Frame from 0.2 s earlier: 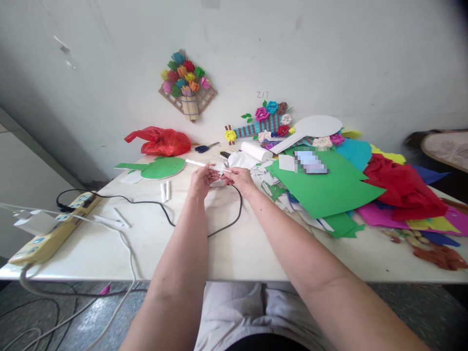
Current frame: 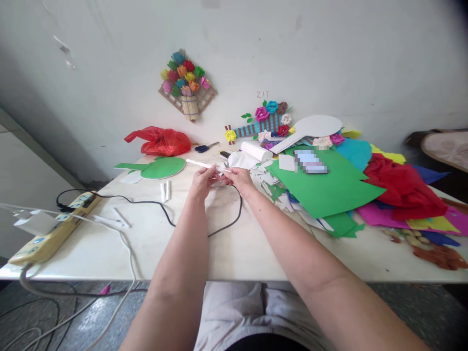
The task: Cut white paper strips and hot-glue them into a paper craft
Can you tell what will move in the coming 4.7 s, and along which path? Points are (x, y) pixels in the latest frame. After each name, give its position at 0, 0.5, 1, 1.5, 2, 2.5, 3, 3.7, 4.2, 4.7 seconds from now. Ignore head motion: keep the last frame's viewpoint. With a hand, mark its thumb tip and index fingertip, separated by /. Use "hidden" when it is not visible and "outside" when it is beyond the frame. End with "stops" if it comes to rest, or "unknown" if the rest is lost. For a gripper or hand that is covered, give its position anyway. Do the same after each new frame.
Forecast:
right hand: (223, 171)/(220, 171) (220, 173)/(218, 170) (222, 171)/(220, 173) (217, 173)/(216, 173) (218, 172)/(217, 176) (220, 173)/(218, 177) (230, 162)/(223, 171) (222, 167)/(220, 178) stops

